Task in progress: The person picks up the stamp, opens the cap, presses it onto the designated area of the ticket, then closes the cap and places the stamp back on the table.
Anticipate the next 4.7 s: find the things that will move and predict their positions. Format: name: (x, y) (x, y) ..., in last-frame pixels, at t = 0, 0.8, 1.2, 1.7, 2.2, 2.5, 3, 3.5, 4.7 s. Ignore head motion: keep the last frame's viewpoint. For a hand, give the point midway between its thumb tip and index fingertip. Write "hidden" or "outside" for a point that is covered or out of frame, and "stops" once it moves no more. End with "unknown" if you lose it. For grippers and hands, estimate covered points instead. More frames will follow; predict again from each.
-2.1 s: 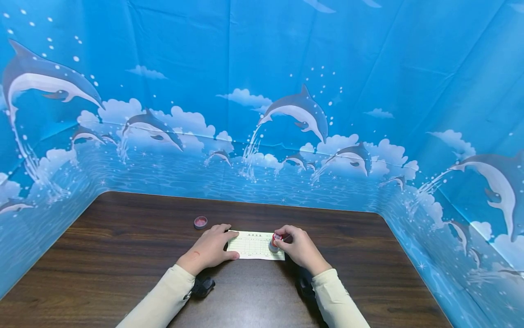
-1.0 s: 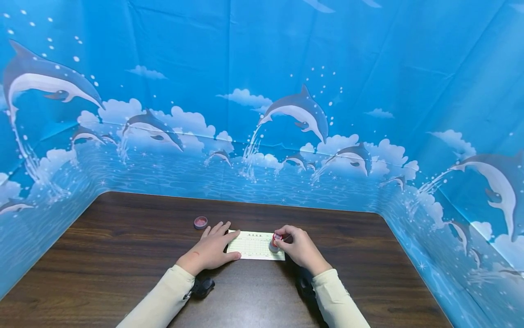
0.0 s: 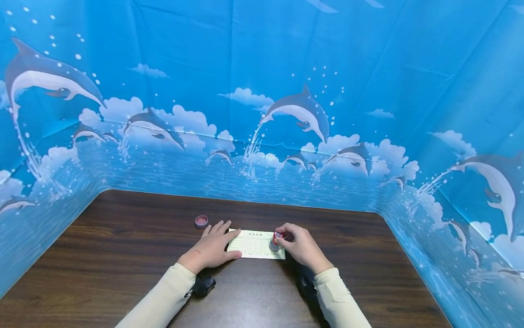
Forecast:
red-handled stamp: (276, 241) (277, 239) (284, 227) (284, 221) stops
right hand: (269, 238) (269, 240) (278, 228) (283, 222) stops

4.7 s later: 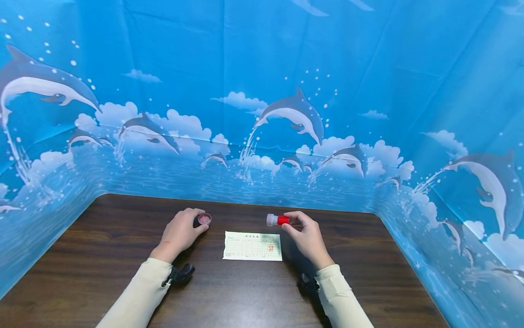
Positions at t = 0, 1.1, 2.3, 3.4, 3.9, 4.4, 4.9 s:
red-handled stamp: (278, 220) (275, 221) (263, 226) stops
round grey stamp cap: (204, 219) (234, 219) (245, 228) (250, 227) stops
left hand: (200, 219) (231, 220) (243, 231) (246, 227) stops
right hand: (276, 222) (273, 223) (262, 227) stops

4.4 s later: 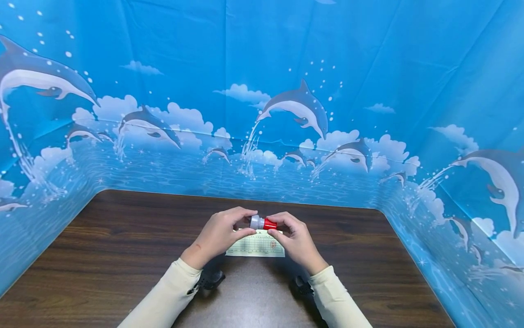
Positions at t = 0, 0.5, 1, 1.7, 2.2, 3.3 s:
red-handled stamp: (265, 224) (266, 224) (272, 221) (287, 216) (296, 215) (307, 220)
round grey stamp cap: (255, 222) (255, 223) (260, 220) (277, 215) (287, 216) (303, 226)
left hand: (251, 223) (250, 225) (242, 224) (233, 242) stops
right hand: (261, 226) (261, 226) (267, 222) (284, 217) (294, 214) (300, 217)

